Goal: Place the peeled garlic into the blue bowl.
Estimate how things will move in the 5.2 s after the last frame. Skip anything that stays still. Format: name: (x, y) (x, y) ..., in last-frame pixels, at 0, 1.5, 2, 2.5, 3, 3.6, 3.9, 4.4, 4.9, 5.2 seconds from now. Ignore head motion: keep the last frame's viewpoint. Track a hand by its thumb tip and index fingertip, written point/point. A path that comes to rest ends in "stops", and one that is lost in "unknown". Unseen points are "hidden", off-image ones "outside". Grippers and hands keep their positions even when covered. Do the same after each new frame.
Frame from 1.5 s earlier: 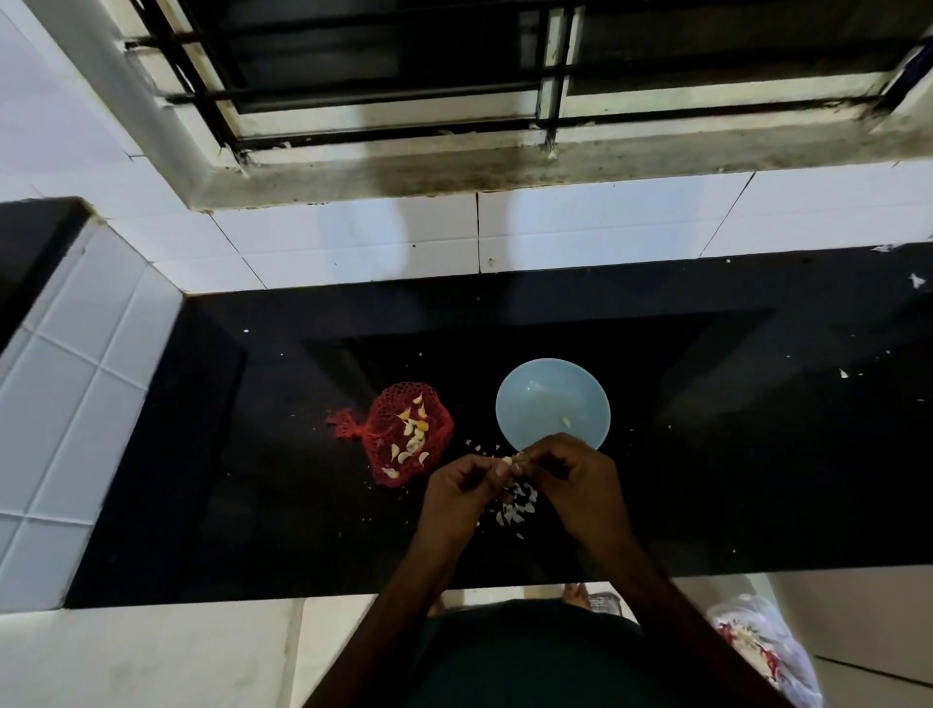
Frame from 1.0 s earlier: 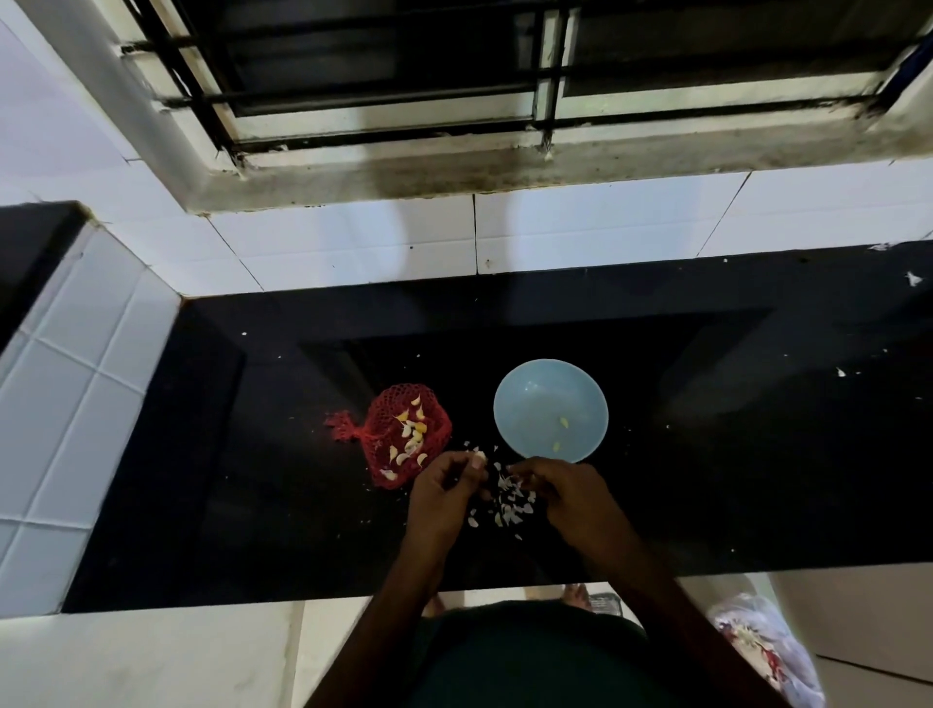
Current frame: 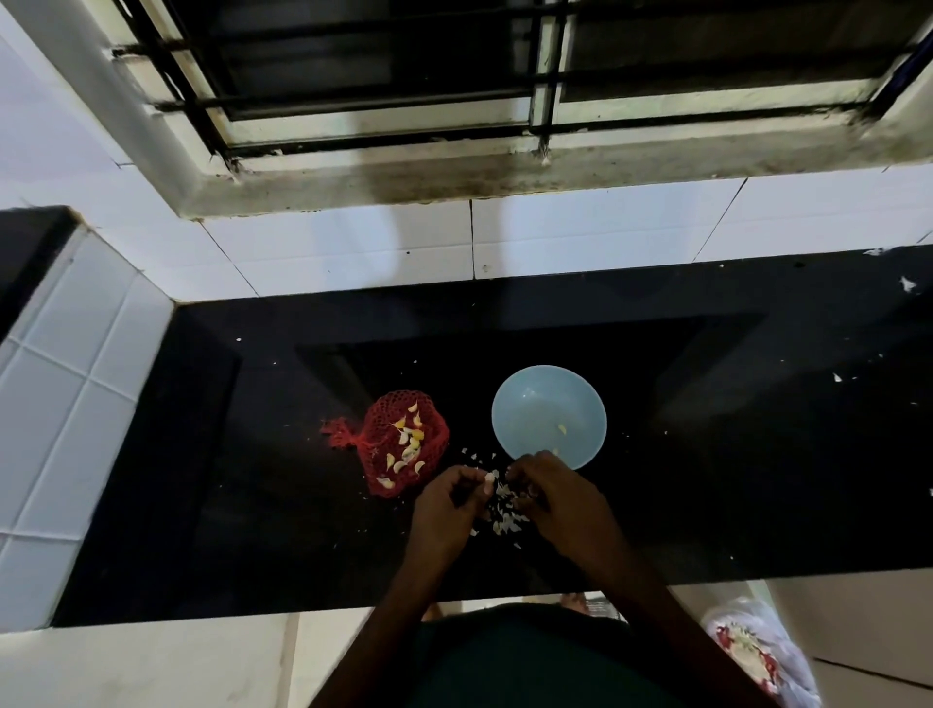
small pale garlic clove: (490, 477) (528, 443) stops
white garlic clove: hidden hidden hidden (430, 457) (444, 460) (478, 491) (473, 501) (470, 515) hidden hidden
left hand: (487, 486)/(491, 480) (388, 503)/(389, 494) (380, 508)/(381, 499) (400, 500)/(402, 493) (412, 501)/(412, 492) (460, 513)/(460, 499) (468, 509)/(467, 495) (467, 520)/(468, 510) (443, 517)/(451, 513) (445, 518)/(451, 513)
right hand: (519, 496)/(510, 479) (425, 464)/(418, 457) (419, 470)/(414, 463) (443, 470)/(431, 464) (448, 467)/(444, 459) (479, 487)/(487, 512) (477, 490)/(472, 511) (469, 518)/(476, 524) (476, 527)/(476, 520) (471, 530)/(471, 519)

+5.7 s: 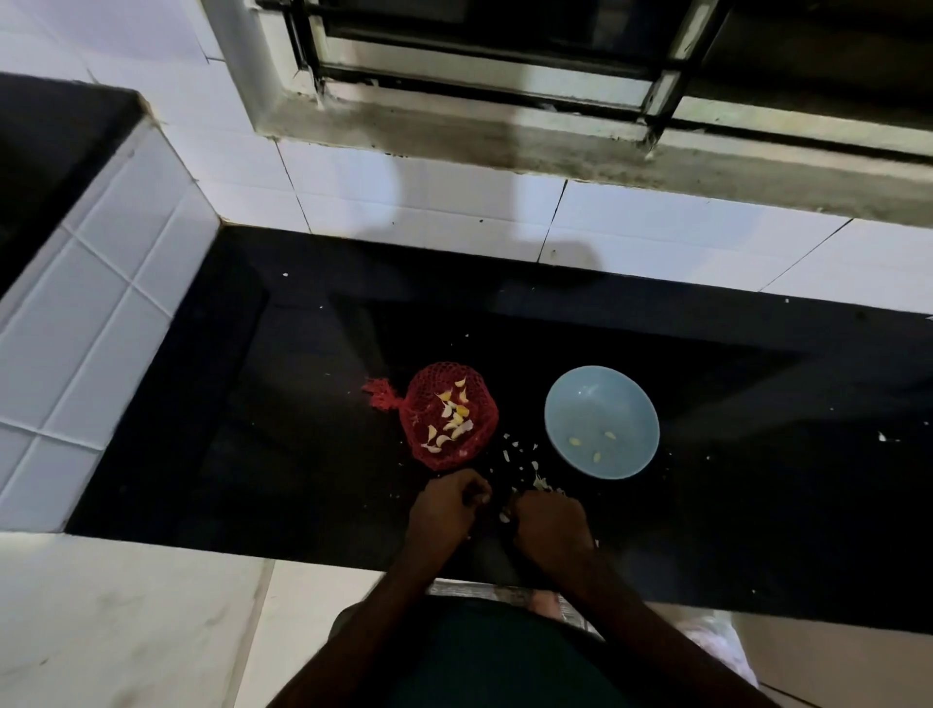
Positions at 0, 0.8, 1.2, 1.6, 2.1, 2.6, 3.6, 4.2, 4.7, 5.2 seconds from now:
white garlic clove: hidden (546, 471) (559, 474) (568, 474) (574, 472) (576, 465) (558, 466) (571, 475) (574, 470) (564, 472)
left hand: (481, 499)/(487, 494) (540, 479)/(544, 469) (555, 483)/(558, 475) (566, 484)/(570, 482) (566, 473)/(569, 472) (560, 467)/(569, 459) (555, 473)/(553, 467) (565, 480)/(565, 481) (563, 481)/(564, 454) (567, 480)/(564, 470)
right hand: (513, 512)/(516, 506) (551, 461)/(534, 493) (567, 474)/(564, 466) (583, 474)/(578, 473) (582, 478)/(581, 472) (576, 472)/(585, 469) (572, 471)/(565, 461) (570, 478)/(579, 476) (578, 475)/(584, 473) (562, 480)/(579, 478)

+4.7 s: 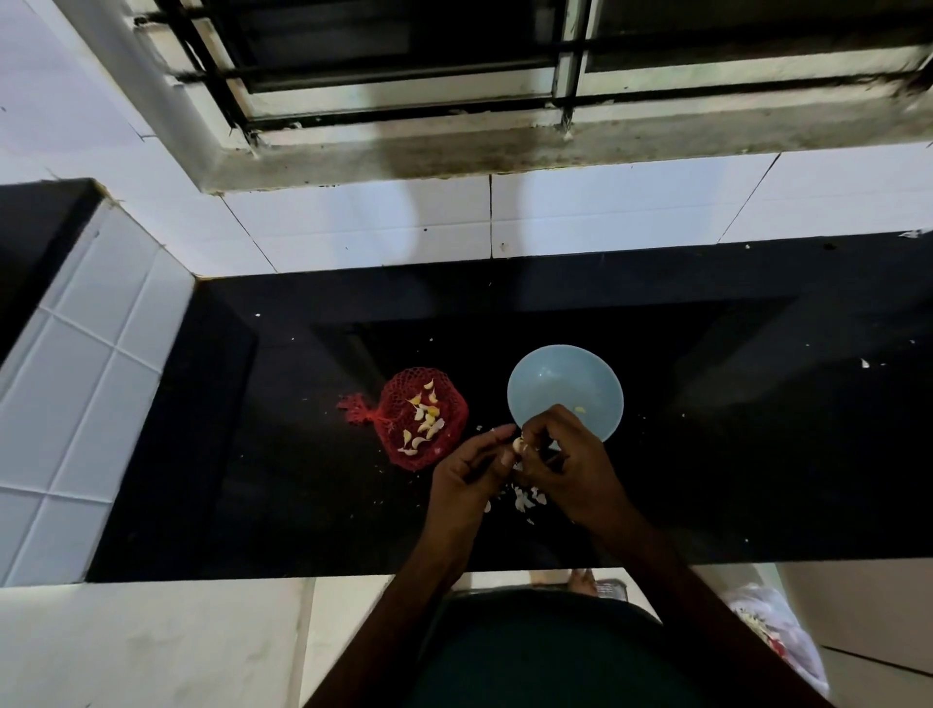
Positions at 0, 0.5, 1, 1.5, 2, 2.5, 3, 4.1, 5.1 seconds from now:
white garlic clove: (518, 444) (509, 448) (507, 443) (507, 449) (491, 439) (494, 446) (496, 461) (506, 445) (509, 451)
left hand: (507, 456)/(510, 431) (511, 455)/(512, 447) (503, 453)/(505, 441) (508, 461)/(511, 452) (489, 444)/(497, 440) (489, 451)/(496, 441) (488, 462)/(489, 445) (504, 456)/(505, 448) (518, 462)/(501, 442)
right hand: (519, 448)/(527, 445) (509, 456)/(523, 450) (520, 443)/(509, 426) (518, 452)/(514, 444) (531, 442)/(523, 444) (511, 441)/(507, 434) (502, 458)/(497, 449) (525, 443)/(521, 444) (511, 460)/(518, 453)

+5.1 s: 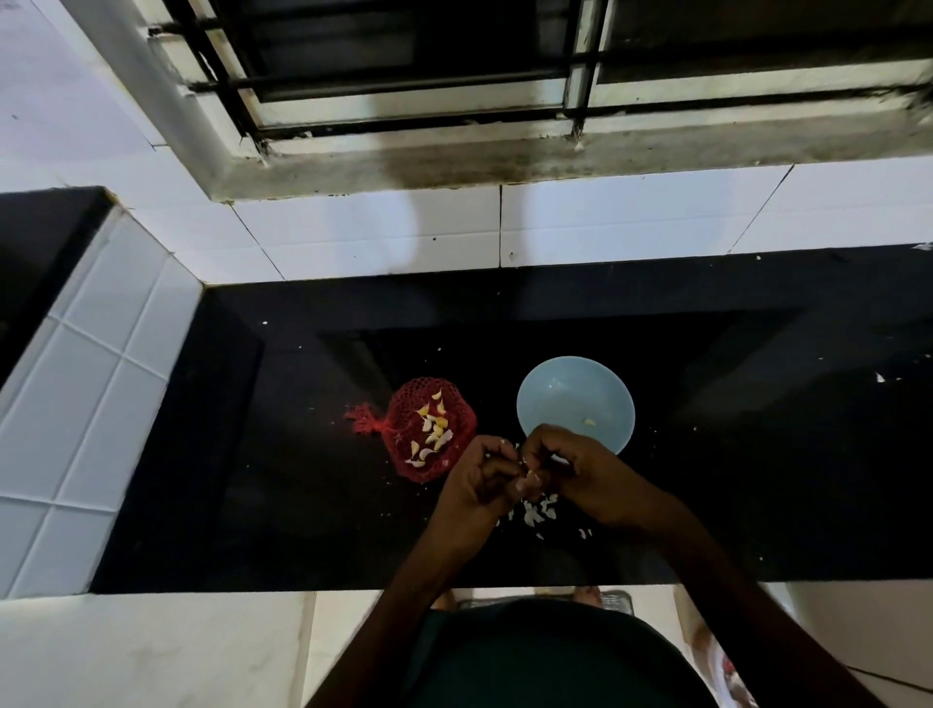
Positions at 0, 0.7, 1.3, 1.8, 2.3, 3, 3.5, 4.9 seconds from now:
white garlic clove: (522, 467) (522, 450) (513, 453) (528, 461) (518, 451) (524, 456) (497, 451) (520, 465)
left hand: (530, 479)/(513, 458) (515, 463)/(521, 441) (508, 466)/(519, 457) (522, 457)/(524, 457) (511, 449)/(520, 462) (524, 455)/(525, 478) (497, 452)/(504, 449) (514, 470)/(520, 484)
right hand: (524, 476)/(531, 470) (534, 456)/(525, 450) (536, 457)/(516, 441) (546, 451)/(538, 449) (532, 451)/(522, 444) (554, 471)/(527, 457) (550, 465)/(536, 461) (526, 476)/(525, 470)

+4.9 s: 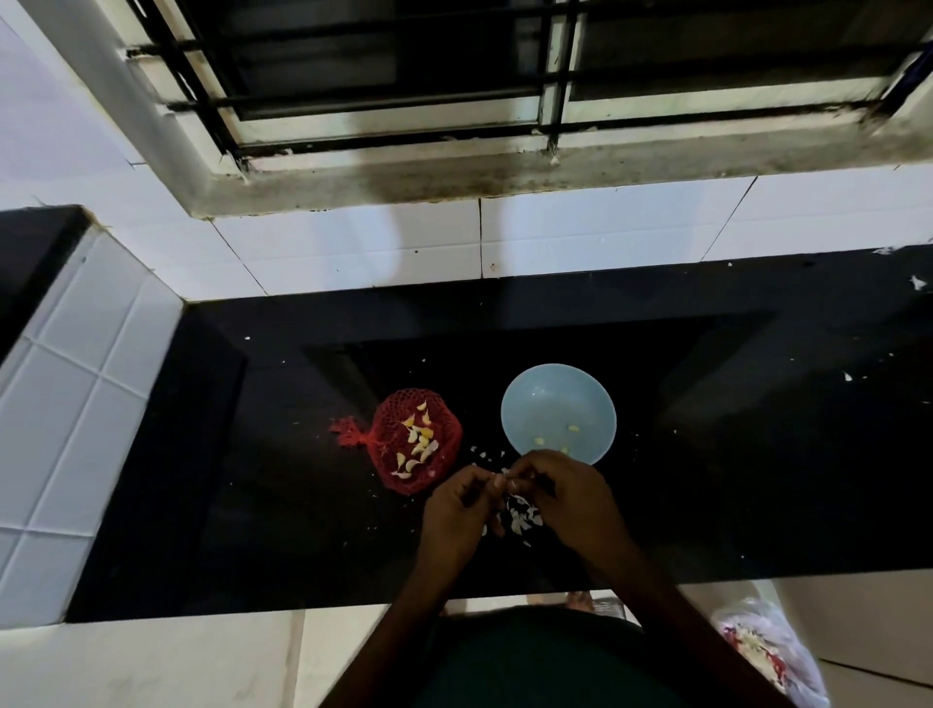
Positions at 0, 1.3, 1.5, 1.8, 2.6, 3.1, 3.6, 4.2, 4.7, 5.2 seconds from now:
white garlic clove: (504, 473) (550, 449) (550, 449) (550, 449) (550, 449) (550, 449) (550, 449) (550, 449) (550, 449) hidden
yellowish garlic clove: hidden hidden hidden hidden (490, 508) (503, 510) hidden hidden (494, 474) (504, 468)
left hand: (499, 478)/(504, 491) (392, 475)/(392, 463) (368, 478)/(369, 469) (377, 483)/(378, 475) (487, 525)/(485, 513) (495, 514)/(498, 522) (450, 497)/(448, 511) (449, 496)/(448, 505) (468, 498)/(473, 480) (501, 476)/(506, 470)
right hand: (510, 483)/(509, 478) (432, 444)/(419, 438) (409, 456)/(393, 449) (399, 467)/(390, 445) (486, 508)/(501, 516) (501, 512)/(510, 529) (478, 514)/(487, 510) (488, 534)/(490, 528) (493, 468)/(494, 507) (515, 463)/(516, 469)

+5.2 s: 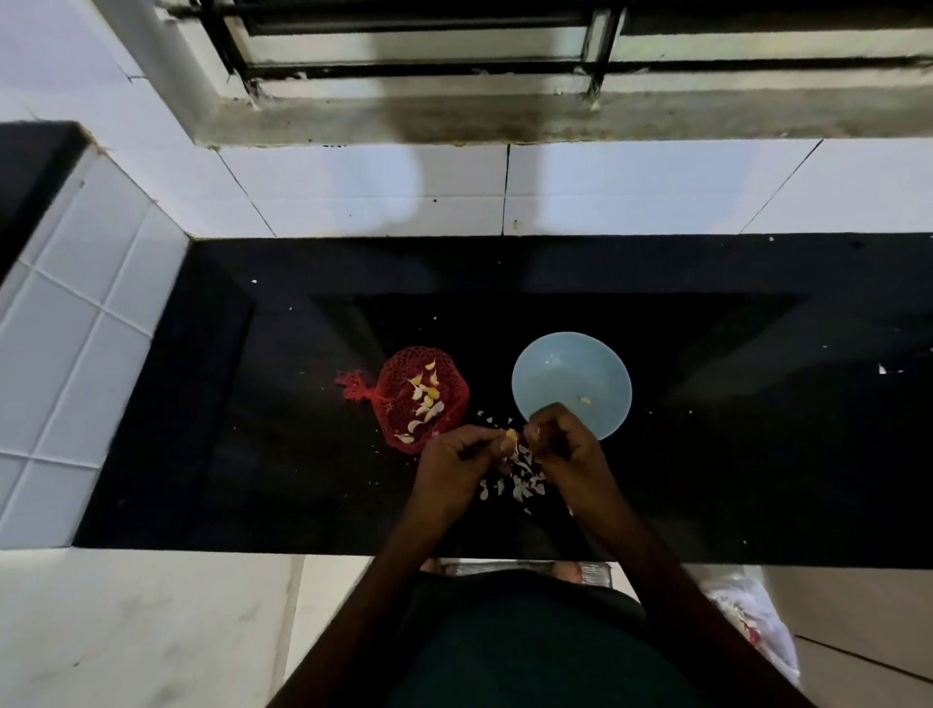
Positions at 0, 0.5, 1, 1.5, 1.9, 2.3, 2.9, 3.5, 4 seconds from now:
yellowish garlic clove: (512, 436) (535, 452) (506, 413) (510, 428) (513, 422) (497, 414) (486, 418) (494, 429) (508, 424)
left hand: (508, 444)/(514, 438) (532, 454)/(538, 458) (506, 414)/(514, 416) (512, 440)/(502, 431) (516, 436)/(505, 429) (494, 427)/(494, 424) (493, 434)/(489, 417) (501, 447)/(491, 430) (506, 439)/(505, 418)
right hand: (524, 433)/(524, 439) (540, 448)/(543, 441) (542, 434)/(546, 433) (532, 423)/(519, 419) (521, 425)/(524, 417) (513, 436)/(516, 427) (532, 435)/(516, 431) (511, 438)/(501, 420) (524, 430)/(524, 425)

